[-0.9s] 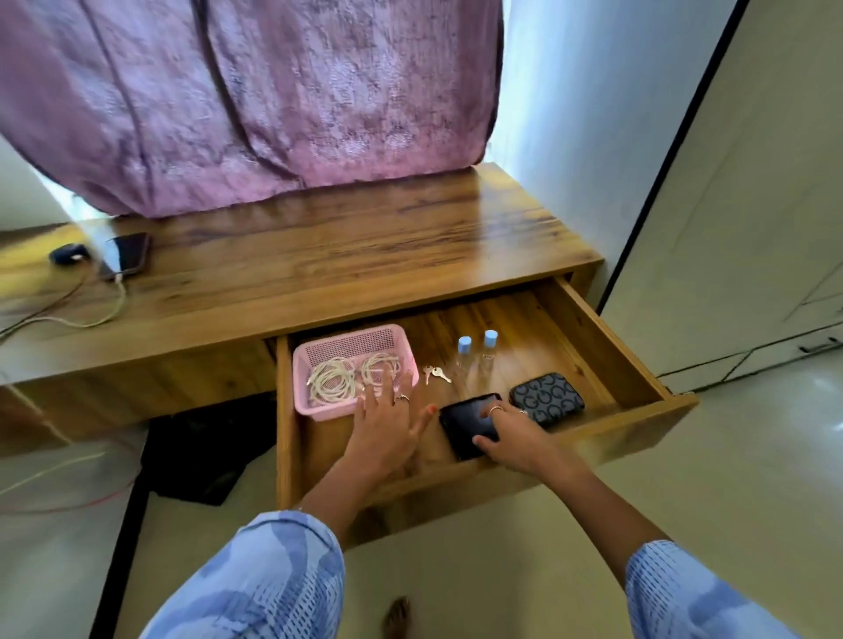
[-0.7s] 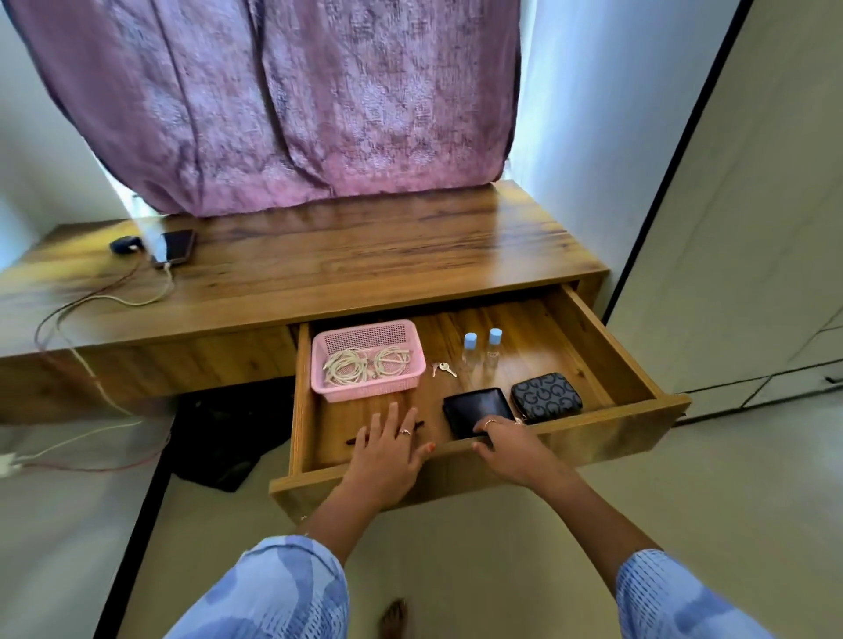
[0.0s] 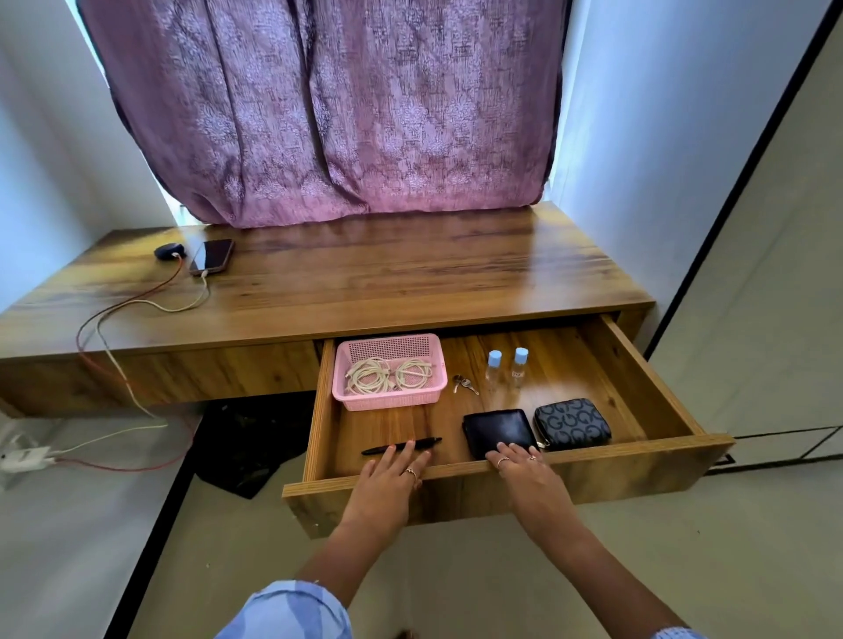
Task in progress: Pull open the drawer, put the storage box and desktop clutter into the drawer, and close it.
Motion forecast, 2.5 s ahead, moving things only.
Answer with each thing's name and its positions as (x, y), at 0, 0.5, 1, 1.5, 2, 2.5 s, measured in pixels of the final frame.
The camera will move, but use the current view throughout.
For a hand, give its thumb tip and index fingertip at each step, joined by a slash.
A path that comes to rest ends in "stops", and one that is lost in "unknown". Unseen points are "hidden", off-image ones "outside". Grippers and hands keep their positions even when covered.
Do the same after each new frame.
wooden desk drawer: (501, 422) (486, 391) (477, 364) (470, 348) (479, 342) (470, 338)
left hand: (398, 490)/(429, 440) (393, 433)/(421, 390) (408, 369)/(414, 326) (394, 339)/(401, 307) (392, 329)/(402, 312) (400, 321)/(398, 313)
right hand: (520, 469)/(489, 432) (502, 415)/(473, 378) (494, 380)/(466, 336) (476, 338)/(458, 308) (478, 349)/(459, 320) (456, 324)/(447, 299)

